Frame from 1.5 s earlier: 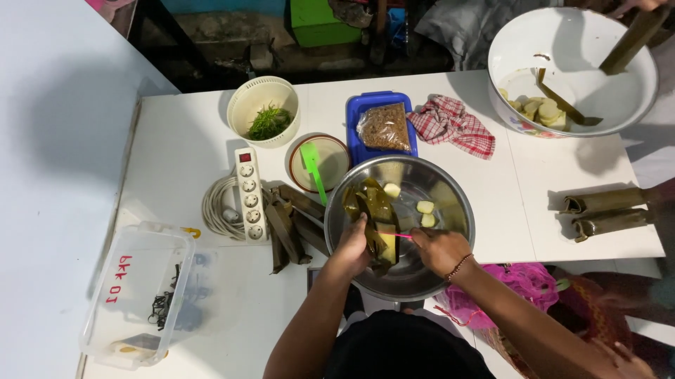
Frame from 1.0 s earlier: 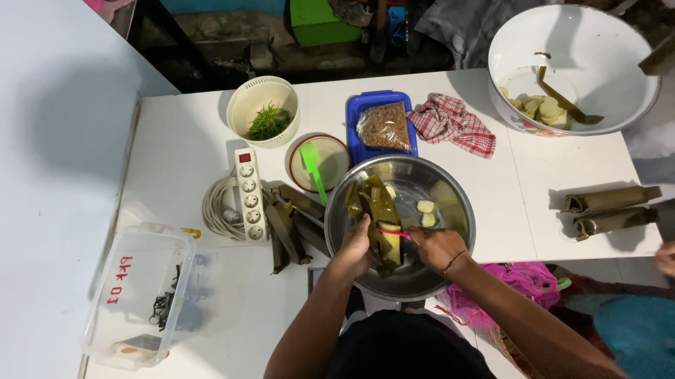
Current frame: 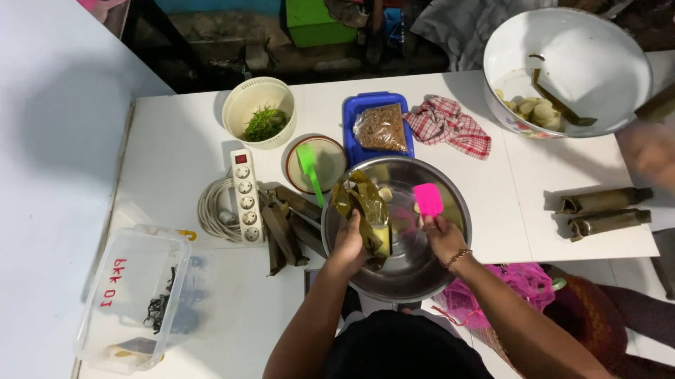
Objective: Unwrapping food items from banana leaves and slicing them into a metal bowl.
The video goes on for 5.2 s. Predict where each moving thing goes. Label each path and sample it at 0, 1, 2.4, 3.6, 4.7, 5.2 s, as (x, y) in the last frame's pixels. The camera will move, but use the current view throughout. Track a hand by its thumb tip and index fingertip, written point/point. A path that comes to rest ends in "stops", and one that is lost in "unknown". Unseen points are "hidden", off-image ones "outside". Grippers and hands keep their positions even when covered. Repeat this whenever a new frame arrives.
pink plastic spatula: (428, 202) (437, 195) (424, 201) (452, 200) outside (674, 254)
partly unwrapped rice cake in banana leaf: (369, 219) (383, 222) (387, 232) (411, 225) (601, 243) (598, 260)
torn strip of banana leaf: hidden hidden hidden (377, 220) (536, 263) hidden
left hand: (364, 196)/(356, 212) (365, 205)/(362, 209) (396, 216)/(384, 230) (381, 237)/(380, 226) (537, 275)/(539, 282) (535, 295)/(523, 281)
right hand: (421, 221)/(422, 232) (405, 215)/(429, 216) (398, 223)/(418, 223) (428, 208)/(442, 212) (627, 238)/(647, 241) (621, 263)/(640, 263)

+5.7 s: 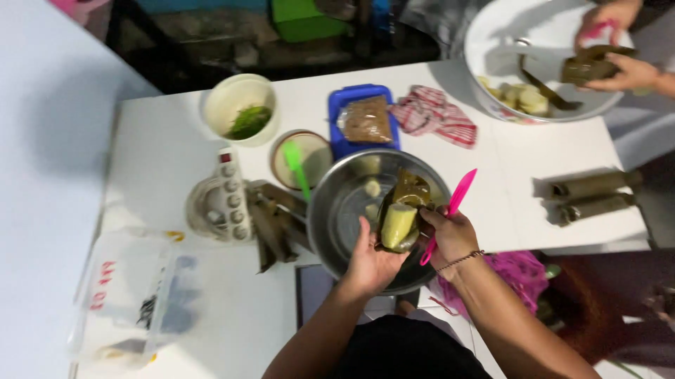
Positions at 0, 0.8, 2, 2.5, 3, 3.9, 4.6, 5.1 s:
pink plastic spatula: (456, 200) (393, 209) (376, 216) (373, 213) (372, 217) (369, 212) (372, 217) (369, 219)
partly unwrapped rice cake in banana leaf: (401, 219) (360, 213) (368, 213) (354, 213) (359, 211) (355, 210) (356, 209) (350, 211)
left hand: (365, 210)/(398, 210) (338, 197)/(353, 199) (342, 203)/(360, 223) (327, 196)/(346, 204) (337, 196)/(354, 206) (337, 193)/(352, 198) (349, 191)/(357, 197) (345, 194)/(347, 201)
right hand: (420, 206)/(438, 215) (410, 235)/(416, 226) (391, 238)/(392, 222) (388, 233)/(393, 228) (391, 240)/(390, 227) (387, 234)/(386, 222) stops

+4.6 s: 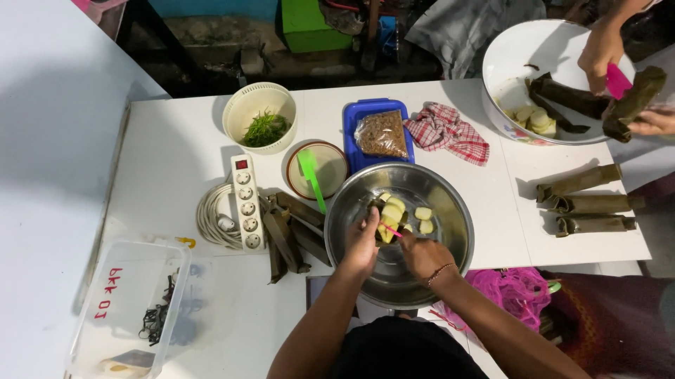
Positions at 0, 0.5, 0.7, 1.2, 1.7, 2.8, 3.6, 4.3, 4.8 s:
pink plastic spatula: (393, 232) (392, 233) (396, 239) (392, 233) (422, 225) (431, 204) (402, 240) (443, 212) (642, 269)
partly unwrapped rice cake in banana leaf: (383, 223) (376, 225) (378, 225) (382, 224) (382, 219) (408, 229) (391, 222) (416, 231) (563, 279)
left hand: (377, 206)/(383, 211) (371, 208)/(373, 215) (372, 206)/(374, 215) (372, 208)/(376, 209) (373, 206)/(374, 219) (408, 226)/(410, 228) (391, 223)/(389, 234) (411, 247)/(401, 251) (405, 232)/(404, 217)
right hand: (407, 247)/(404, 237) (409, 251)/(408, 238) (413, 260)/(411, 245) (411, 253)/(407, 235) (419, 241)/(421, 250) (419, 236)/(427, 213) (420, 274)/(419, 260) (421, 253)/(442, 205) (580, 292)/(600, 273)

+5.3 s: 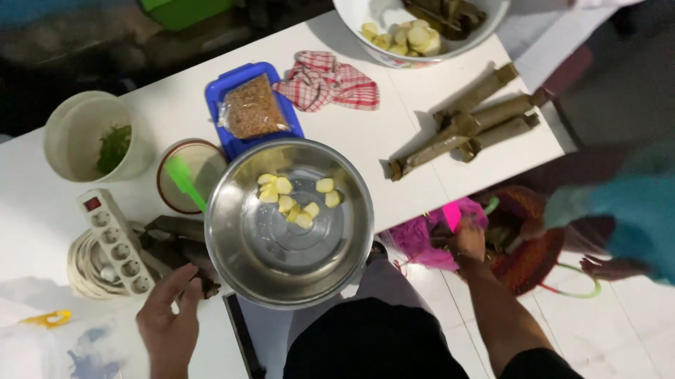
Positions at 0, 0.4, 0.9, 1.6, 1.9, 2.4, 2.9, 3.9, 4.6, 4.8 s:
pink plastic spatula: (452, 217) (463, 213) (472, 228) (290, 265) (254, 255) (387, 251) (450, 198) (461, 123) (470, 149) (454, 163)
short banana leaf roll: (174, 258) (174, 258) (168, 256) (161, 299) (174, 291) (366, 258) (437, 196) (385, 123) stops
bunch of short banana leaf rolls: (191, 251) (191, 251) (191, 251) (191, 251) (191, 251) (191, 251) (177, 257) (140, 273) (366, 109) (359, 121)
long rice cake roll in banana leaf: (430, 152) (430, 152) (430, 152) (430, 152) (430, 152) (430, 152) (430, 152) (430, 152) (443, 157) (419, 182)
left hand: (193, 281)/(190, 268) (141, 314)/(133, 303) (187, 257)/(158, 272) (148, 297)/(132, 283) (148, 280)/(124, 266) (221, 257)/(196, 267) (216, 249)/(171, 291) (184, 290)/(142, 278) (397, 108)/(347, 98) (421, 173)/(403, 151)
right hand: (460, 238)/(463, 217) (445, 227)/(474, 233) (450, 228)/(474, 222) (268, 276)/(262, 263) (234, 269)/(227, 248) (361, 284)/(369, 252) (414, 199)/(440, 202) (431, 137)/(445, 130) (425, 155)/(441, 158) (407, 185)/(424, 178)

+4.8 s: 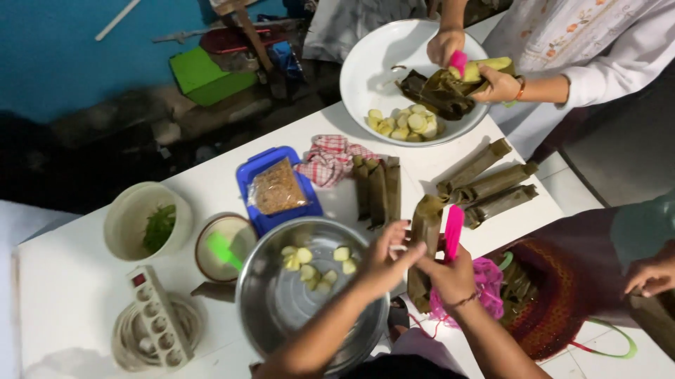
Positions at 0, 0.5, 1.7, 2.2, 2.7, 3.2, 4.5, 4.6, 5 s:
pink plastic spatula: (454, 233) (334, 291) (309, 286) (335, 274) (443, 318) (541, 312) (391, 314) (365, 347) (312, 347)
long rice cake roll in banana leaf: (424, 251) (294, 338) (265, 364) (264, 334) (235, 295) (218, 307) (257, 323) (246, 335) (238, 333)
large outer banana leaf piece: hidden hidden hidden (305, 321) (363, 328) (487, 333) hidden hidden hidden
left hand: (422, 249)/(406, 226) (283, 311)/(289, 280) (240, 352)/(257, 344) (220, 329)/(262, 307) (184, 300)/(216, 287) (177, 304)/(208, 296) (213, 305)/(256, 301) (206, 319)/(248, 310) (194, 329)/(242, 313)
right hand: (413, 254)/(428, 246) (304, 321)/(314, 287) (288, 314)/(292, 318) (312, 292)/(308, 294) (406, 321)/(402, 319) (522, 318)/(519, 304) (384, 340)/(384, 300) (331, 356)/(330, 343) (292, 371)/(304, 369)

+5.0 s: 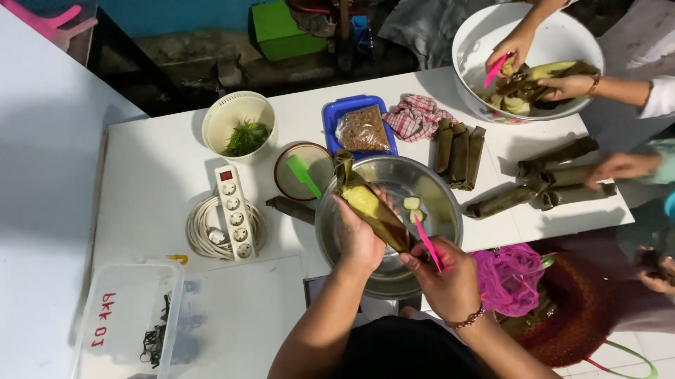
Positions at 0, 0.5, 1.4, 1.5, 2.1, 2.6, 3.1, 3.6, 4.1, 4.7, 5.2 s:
pink plastic spatula: (427, 242) (400, 295) (433, 223) (433, 223) (426, 236) (398, 271) (454, 186) (411, 185) (438, 188) (439, 197) (426, 220)
long rice cake roll in banana leaf: (372, 208) (376, 209) (381, 218) (381, 219) (383, 217) (371, 212) (386, 229) (398, 243) (391, 232) (390, 235) (379, 247)
left hand: (331, 196)/(375, 195) (328, 192)/(379, 186) (336, 191)/(378, 194) (340, 192)/(381, 193) (341, 188)/(385, 193) (321, 201)/(374, 192) (375, 217)/(392, 214) (403, 245)/(384, 210) (383, 226)/(393, 216) (382, 217)/(404, 219) (367, 215)/(393, 225)
right hand: (403, 259)/(415, 259) (386, 300)/(398, 257) (442, 228)/(451, 221) (439, 228)/(448, 221) (429, 241)/(436, 233) (411, 259)/(420, 273) (443, 216)/(456, 215) (412, 212)/(421, 216) (419, 200)/(420, 206) (421, 209)/(427, 214) (439, 237)/(442, 238)

